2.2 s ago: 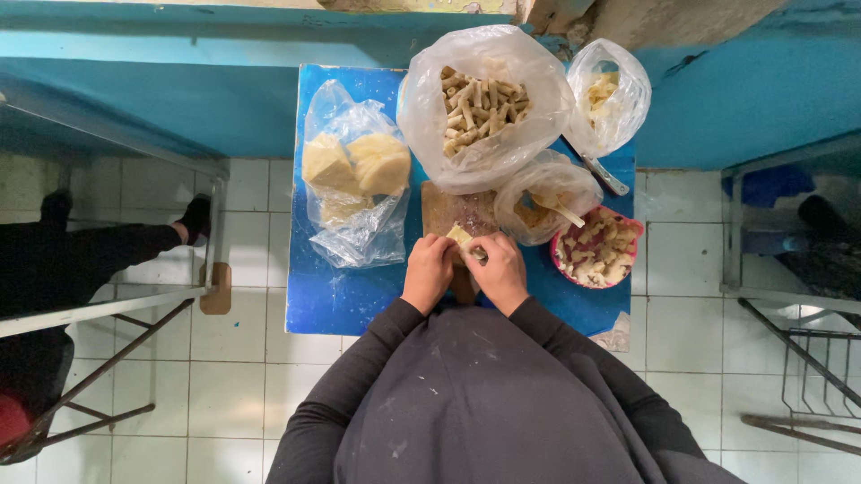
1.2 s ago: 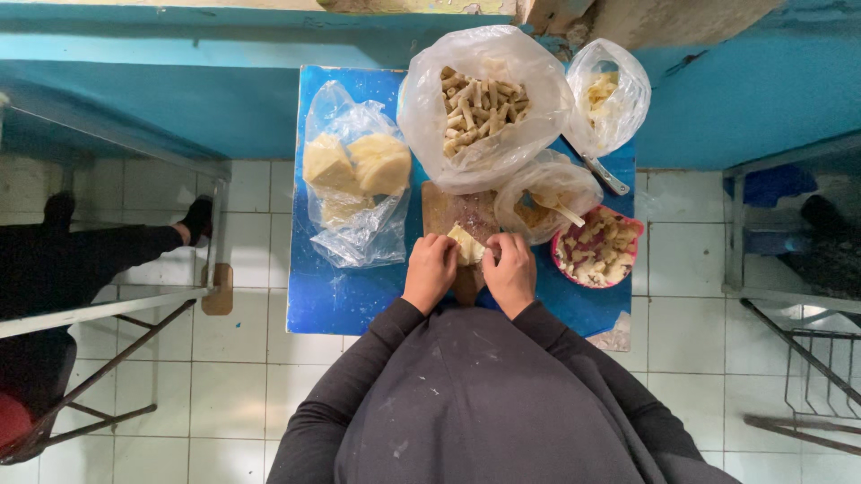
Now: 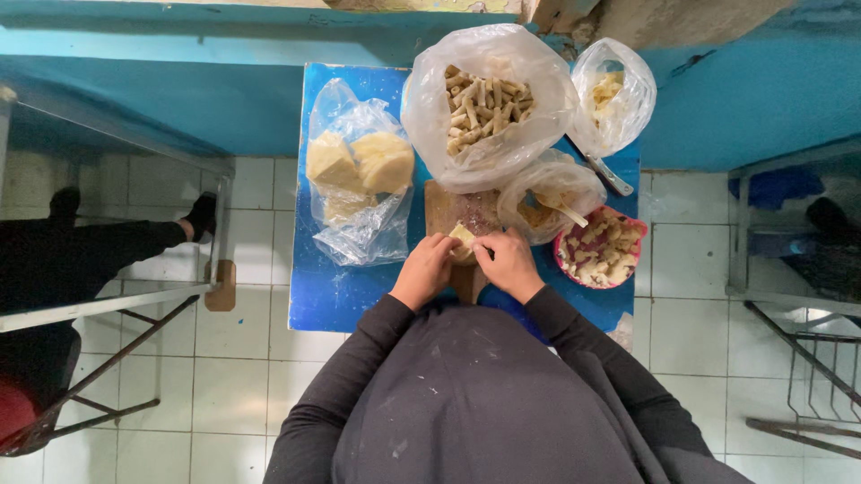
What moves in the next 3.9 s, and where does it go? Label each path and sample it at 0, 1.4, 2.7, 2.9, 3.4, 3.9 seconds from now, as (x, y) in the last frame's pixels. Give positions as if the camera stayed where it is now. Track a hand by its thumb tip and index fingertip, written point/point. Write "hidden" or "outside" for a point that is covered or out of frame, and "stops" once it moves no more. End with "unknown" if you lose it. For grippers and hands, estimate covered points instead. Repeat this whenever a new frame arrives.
left hand: (447, 258)/(458, 245) (451, 259)/(460, 248) (447, 255)/(452, 244) (444, 260)/(449, 246) (407, 322)/(402, 312) (371, 415)/(363, 403)
right hand: (477, 246)/(475, 243) (477, 244)/(474, 238) (483, 267)/(486, 259) (482, 271)/(487, 261) (492, 280)/(497, 266) (496, 276)/(502, 262)

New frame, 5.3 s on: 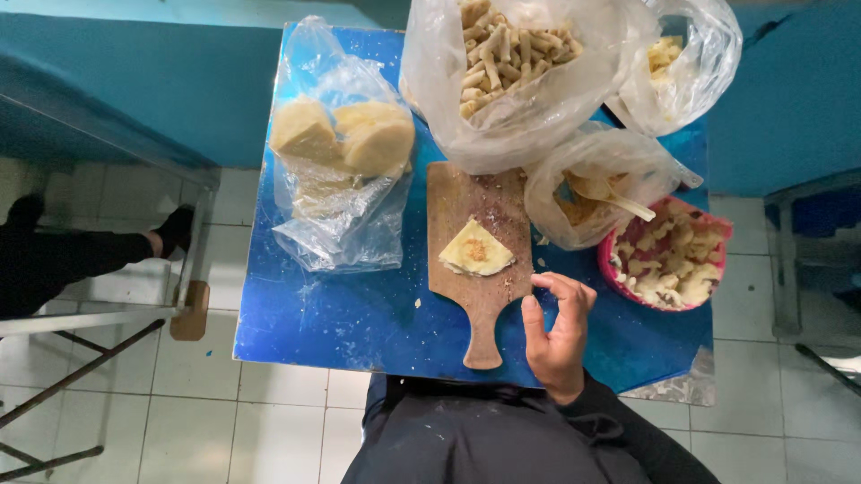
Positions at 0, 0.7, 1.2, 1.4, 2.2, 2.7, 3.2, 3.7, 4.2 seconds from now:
pale yellow triangular pastry wrapper: (475, 250) (475, 250) (477, 241) (475, 241) (477, 243) (478, 237) (479, 237) (479, 235) (477, 229)
left hand: (324, 438)/(326, 437) (349, 290)/(346, 282) (447, 240)/(456, 231) (451, 235)/(455, 233) (469, 258)/(479, 240) (461, 260)/(479, 248) (461, 259)/(479, 248) (476, 249)/(478, 242) (473, 242)/(474, 236)
right hand: (528, 298)/(537, 278) (510, 268)/(518, 246) (504, 242)/(511, 237) (502, 238)/(507, 233) (498, 259)/(495, 237) (499, 271)/(491, 253) (498, 247)/(501, 243) (492, 253)/(496, 241) (490, 238)/(491, 231)

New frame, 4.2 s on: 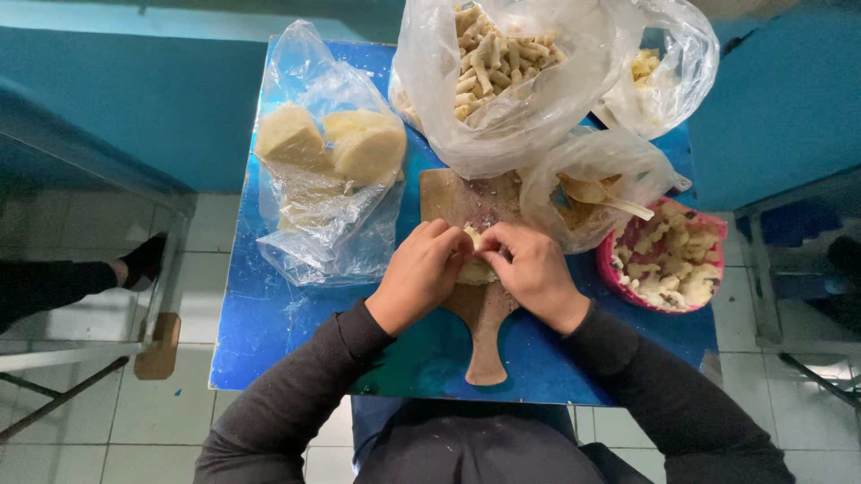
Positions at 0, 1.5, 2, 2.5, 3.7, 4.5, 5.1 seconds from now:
pale yellow triangular pastry wrapper: (472, 239) (473, 238) (472, 233) hidden (474, 235) (476, 265) (470, 258)
left hand: (466, 256)/(467, 250) (463, 252)/(466, 247) (464, 247)/(465, 240) (460, 247)/(467, 232) (461, 252)/(459, 210) (455, 274)/(465, 243) (458, 278)/(454, 235)
right hand: (483, 252)/(483, 244) (487, 249)/(481, 242) (486, 244)/(479, 237) (494, 251)/(473, 228) (495, 241)/(490, 229) (478, 275)/(478, 253) (480, 272)/(484, 250)

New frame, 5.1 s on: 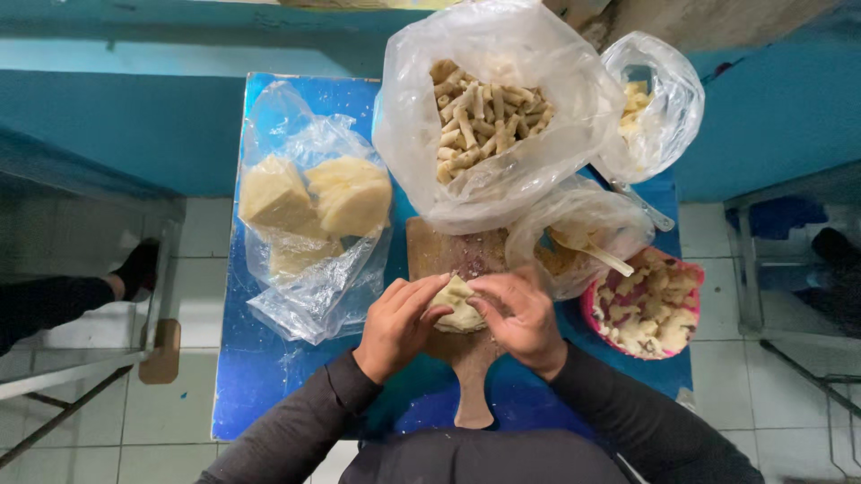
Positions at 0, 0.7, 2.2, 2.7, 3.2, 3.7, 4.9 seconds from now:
pale yellow triangular pastry wrapper: (460, 288) (467, 263) hidden hidden hidden hidden hidden
left hand: (449, 306)/(444, 268) (450, 272)/(451, 258) (451, 297)/(452, 285) (450, 283)/(444, 280) (449, 277)/(442, 274) (446, 280)/(439, 280) (445, 277)/(436, 269)
right hand: (471, 300)/(473, 281) (468, 276)/(469, 247) (508, 116)/(507, 85) (580, 250)/(583, 232) (595, 324)/(622, 271) (590, 331)/(611, 289) (592, 292)/(552, 275)

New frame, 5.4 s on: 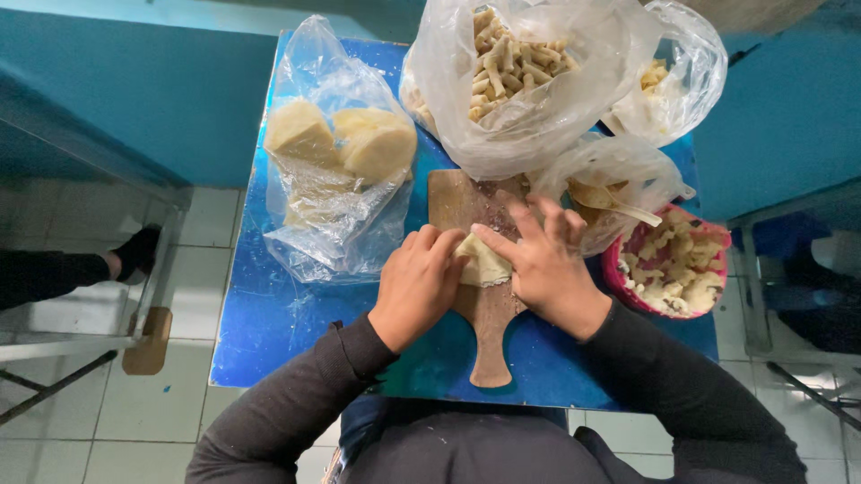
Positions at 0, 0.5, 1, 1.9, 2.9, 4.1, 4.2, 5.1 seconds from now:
pale yellow triangular pastry wrapper: (482, 261) (483, 258) (475, 250) (428, 236) (425, 224) stops
small cream plastic spoon: (618, 206) (618, 206) (618, 206) (618, 206) (618, 206) (623, 211) (614, 214) (597, 209)
left hand: (461, 262)/(459, 244) (464, 240)/(463, 234) (451, 220)/(453, 214) (411, 217)/(410, 208) (460, 250)/(442, 247) (459, 264)/(447, 259) (463, 265)/(451, 260) (462, 260)/(461, 236)
right hand: (519, 260)/(477, 229) (646, 246)/(627, 228) (674, 255)/(651, 233) (519, 273)/(485, 241) (617, 222)/(629, 207) (658, 198)/(652, 195) (657, 204)/(652, 200) (629, 249)/(629, 232)

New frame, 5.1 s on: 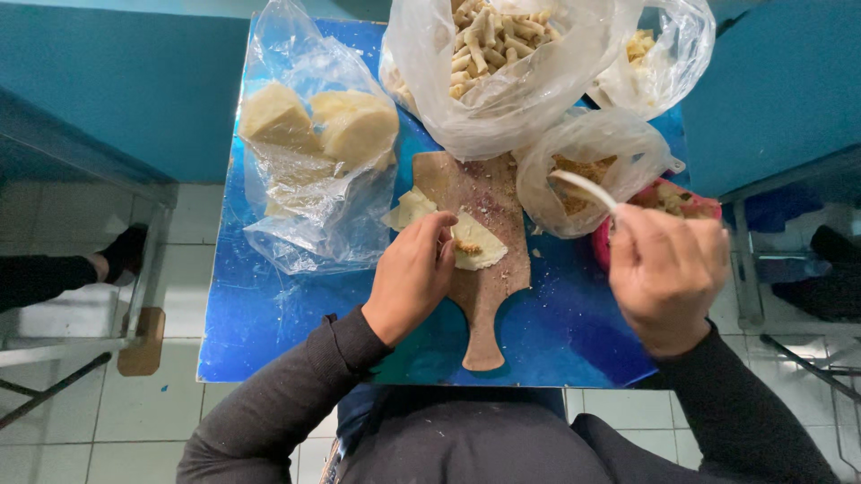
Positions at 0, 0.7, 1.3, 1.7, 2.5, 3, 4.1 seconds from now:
pale yellow triangular pastry wrapper: (475, 245) (472, 243) (469, 240) (470, 238) (465, 227) stops
small cream plastic spoon: (587, 187) (561, 188) stops
left hand: (452, 246)/(451, 221) (459, 252)/(466, 220) (462, 246)/(466, 215) (459, 247)/(463, 242) (457, 238)/(450, 228) (458, 242)/(457, 238) (451, 239)/(457, 224)
right hand: (620, 226)/(619, 209) (497, 251)/(502, 248) (492, 237)/(489, 215) (493, 253)/(481, 237) (478, 233)/(487, 229) (476, 236)/(473, 233) (476, 231)/(474, 226)

